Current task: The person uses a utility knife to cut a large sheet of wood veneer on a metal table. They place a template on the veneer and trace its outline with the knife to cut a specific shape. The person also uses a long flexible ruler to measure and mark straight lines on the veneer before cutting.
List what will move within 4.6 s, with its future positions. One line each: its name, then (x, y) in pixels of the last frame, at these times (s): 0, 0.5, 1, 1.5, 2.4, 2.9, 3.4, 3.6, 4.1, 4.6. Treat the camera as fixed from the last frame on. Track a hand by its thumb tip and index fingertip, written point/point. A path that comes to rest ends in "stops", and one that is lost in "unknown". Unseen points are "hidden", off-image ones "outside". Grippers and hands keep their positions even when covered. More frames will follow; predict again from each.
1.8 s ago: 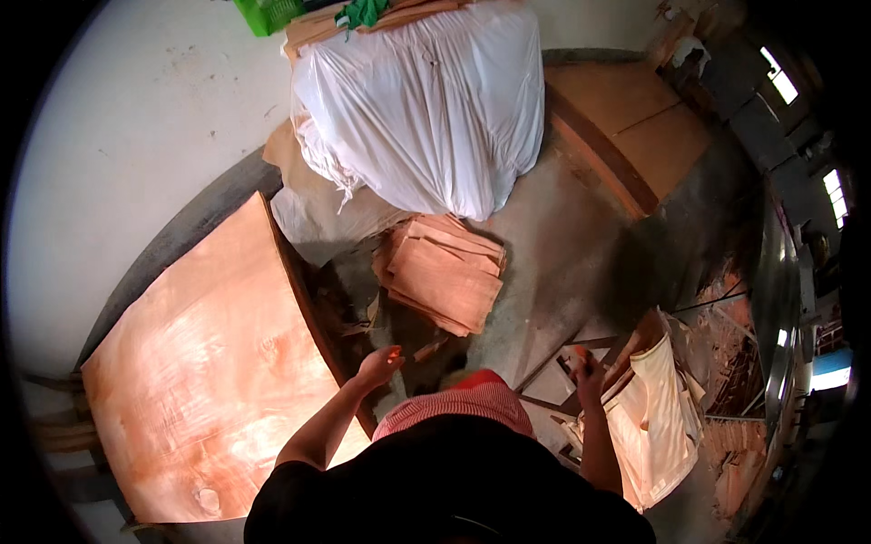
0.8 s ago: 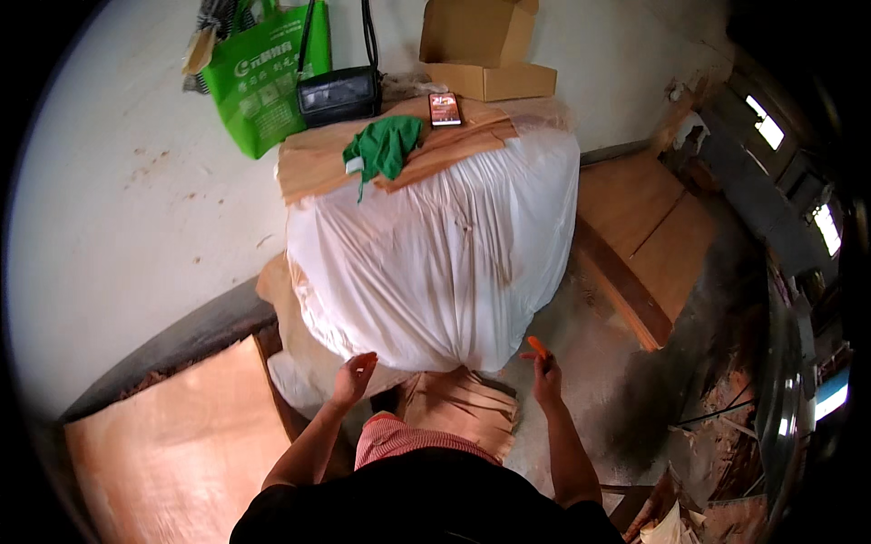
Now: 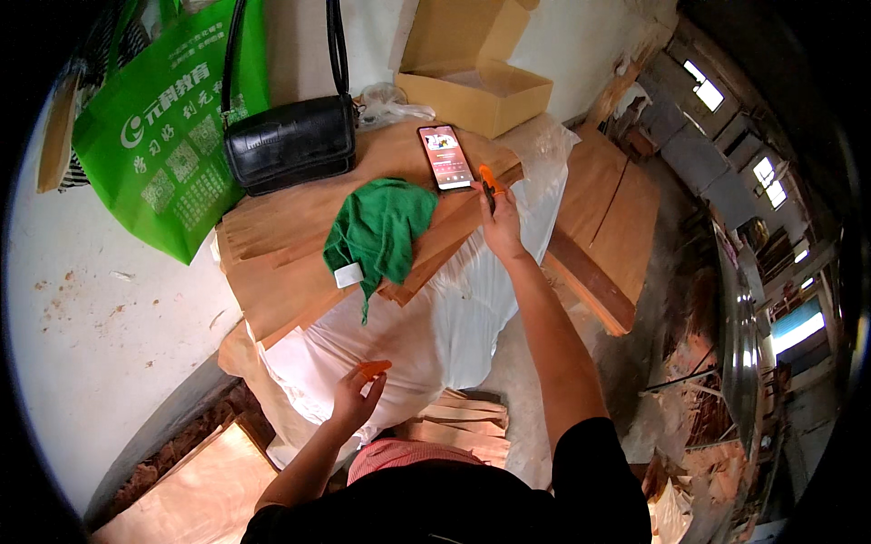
green cloth: (378, 234) (378, 234) (378, 234) (378, 234) (383, 226) (430, 284) (668, 512) (681, 506) (693, 506) (693, 521)
black utility knife: (489, 194) (508, 191) (485, 154) (450, 144) (515, 259) (542, 427) (525, 462) (539, 462) (539, 483) (531, 477)
left hand: (383, 376)/(386, 366) (382, 374)/(386, 363) (394, 379)/(398, 367) (384, 386)/(386, 374) (388, 262)/(378, 235) (416, 261)/(410, 248) (618, 539)/outside outside outside outside
right hand: (485, 195)/(483, 179) (501, 186)/(496, 180) (471, 167)/(495, 159) (436, 167)/(475, 128) (493, 255)/(495, 246) (540, 412)/(530, 407) (520, 448)/(512, 442) (526, 465)/(519, 460) (535, 473)/(528, 467) (527, 467)/(519, 462)

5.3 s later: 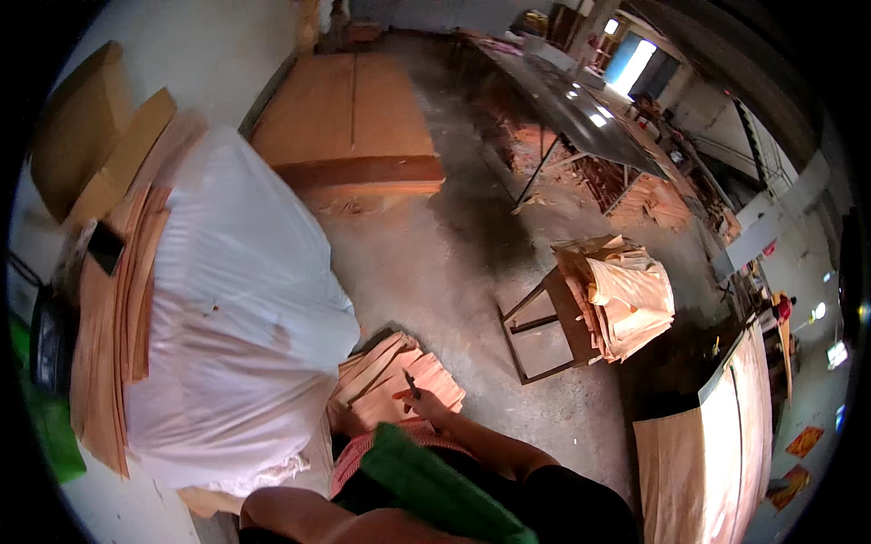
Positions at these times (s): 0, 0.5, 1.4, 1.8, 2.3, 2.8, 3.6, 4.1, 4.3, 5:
green cloth: (442, 490) (399, 511) (348, 512) (341, 497) (413, 497) (347, 519) (171, 503) (105, 420) (46, 350) (95, 336)
black utility knife: (414, 390) (421, 397) (407, 402) (409, 398) (399, 393) (416, 399) (404, 402) (408, 399) (395, 396) (410, 403)

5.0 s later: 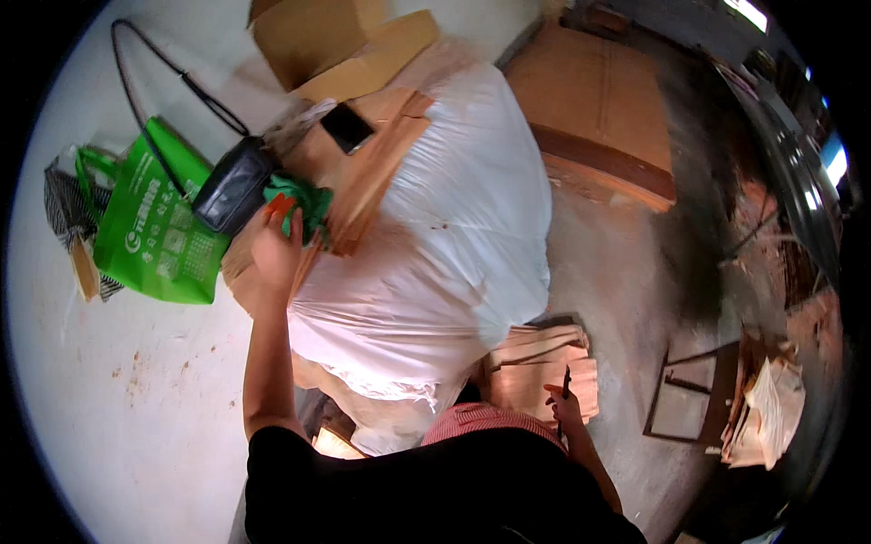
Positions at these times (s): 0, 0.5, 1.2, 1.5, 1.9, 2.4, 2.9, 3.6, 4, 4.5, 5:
green cloth: (299, 204) (326, 215) hidden hidden hidden hidden hidden hidden hidden hidden hidden
black utility knife: (565, 392) (617, 445) (636, 523) (674, 513) (698, 533) outside hidden hidden hidden outside hidden
left hand: (298, 215)/(288, 202) (540, 431)/(543, 420) (670, 455)/(670, 451) (708, 467)/(707, 465) (733, 495)/(732, 493) (750, 518)/(749, 515) unknown
right hand: (554, 393)/(548, 388) (606, 444)/(602, 441) (634, 516)/(636, 508) (672, 511)/(670, 506) (695, 532)/(697, 528) outside unknown

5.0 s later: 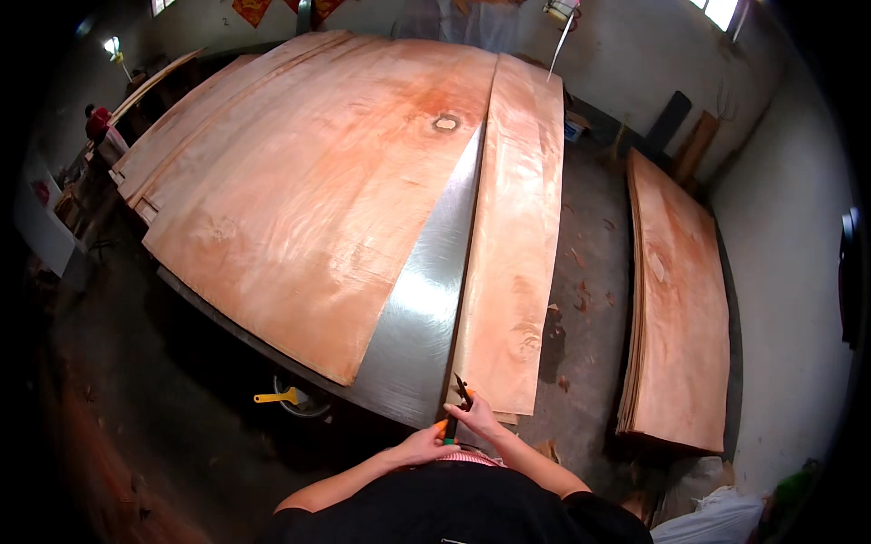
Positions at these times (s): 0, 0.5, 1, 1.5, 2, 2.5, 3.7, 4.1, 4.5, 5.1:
black utility knife: (464, 394) (537, 396) (652, 440) (710, 431) (709, 430) (709, 430) (713, 425) (701, 433) (705, 426) (712, 429)
long black flexible rod: (452, 424) (498, 435) (596, 464) (672, 465) (676, 467) (681, 464) (701, 459) (691, 468) (699, 459) (708, 461)
large wood veneer sheet with patch: (514, 231) (529, 229) (627, 296) (666, 306) (663, 306) (665, 310) (645, 301) (607, 305) (609, 317) (605, 316)
left hand: (456, 448)/(452, 431) (435, 449)/(433, 439) (546, 450)/(539, 444) (578, 400)/(567, 409) (555, 389)/(561, 392) (541, 393)/(542, 395) (559, 404)/(558, 407) (531, 399)/(535, 398) (503, 386)/(499, 383) (494, 386)/(491, 383)
right hand: (450, 405)/(457, 397) (517, 398)/(516, 406) (646, 435)/(644, 439) (699, 431)/(698, 434) (700, 428)/(699, 431) (700, 429)/(700, 431) (707, 425)/(711, 425) (702, 428)/(708, 428) (697, 427)/(705, 425) (703, 432)/(712, 433)

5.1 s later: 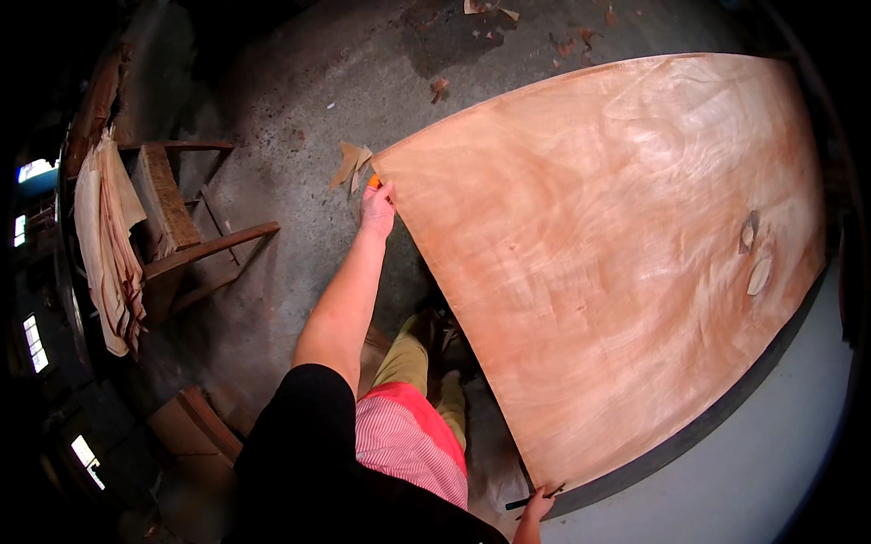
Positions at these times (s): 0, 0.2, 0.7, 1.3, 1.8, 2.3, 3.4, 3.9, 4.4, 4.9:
black utility knife: (553, 492) (552, 487) (544, 472) (531, 455) (529, 457) (533, 459) hidden hidden hidden hidden
long black flexible rod: (519, 503) (517, 498) (511, 482) (499, 465) (497, 467) (500, 471) (492, 481) (644, 441) (698, 314) (647, 221)
large wood veneer sheet with patch: (619, 252) (617, 253) (616, 235) (612, 231) (604, 242) (593, 233) (665, 263) stops
left hand: (390, 181)/(392, 174) (396, 193)/(396, 195) (378, 183)/(378, 186) (384, 216)/(382, 219) (380, 219)/(379, 221) (379, 222)/(381, 227) (430, 402)/(427, 377) (448, 408)/(444, 381) (409, 341)/(406, 309) (234, 278)/(230, 257)
right hand: (544, 486)/(548, 493) (543, 482)/(547, 489) (532, 468)/(533, 471) (526, 449)/(526, 454) (522, 453)/(523, 455) (526, 454)/(529, 456) (477, 487)/(473, 490) (490, 523)/(484, 529) (439, 482)/(442, 476) (327, 445)/(332, 441)

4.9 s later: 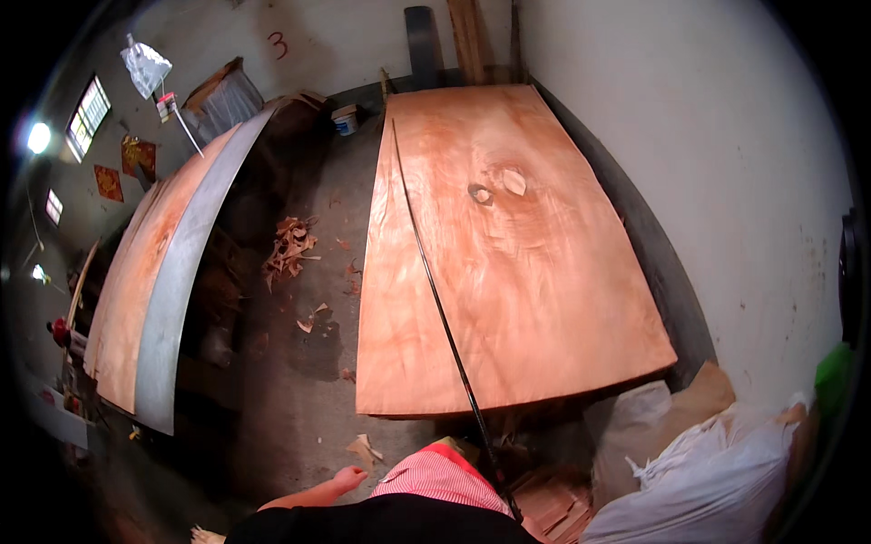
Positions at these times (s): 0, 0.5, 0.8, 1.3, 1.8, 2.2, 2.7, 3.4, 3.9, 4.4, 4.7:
black utility knife: hidden hidden hidden hidden hidden hidden hidden hidden hidden (264, 312) (226, 293)
long black flexible rod: (435, 292) (429, 307) (396, 362) (453, 368) (480, 374) (467, 377) (333, 365) (335, 311) (244, 286) (221, 246) (195, 243)
small curled brown scrap: (480, 194) (480, 194) (480, 194) (480, 194) (480, 194) (411, 203) hidden hidden hidden hidden hidden
left hand: (366, 474)/(361, 475) (380, 455)/(377, 460) (410, 377)/(423, 391) (479, 525)/(480, 535) (495, 485)/(500, 495) (476, 486)/(478, 495) (373, 471)/(382, 480) (277, 427)/(293, 416) (268, 434)/(279, 433) (207, 404)/(213, 403) (191, 392)/(195, 391)
right hand: (515, 522)/(520, 520) outside outside outside outside outside unknown

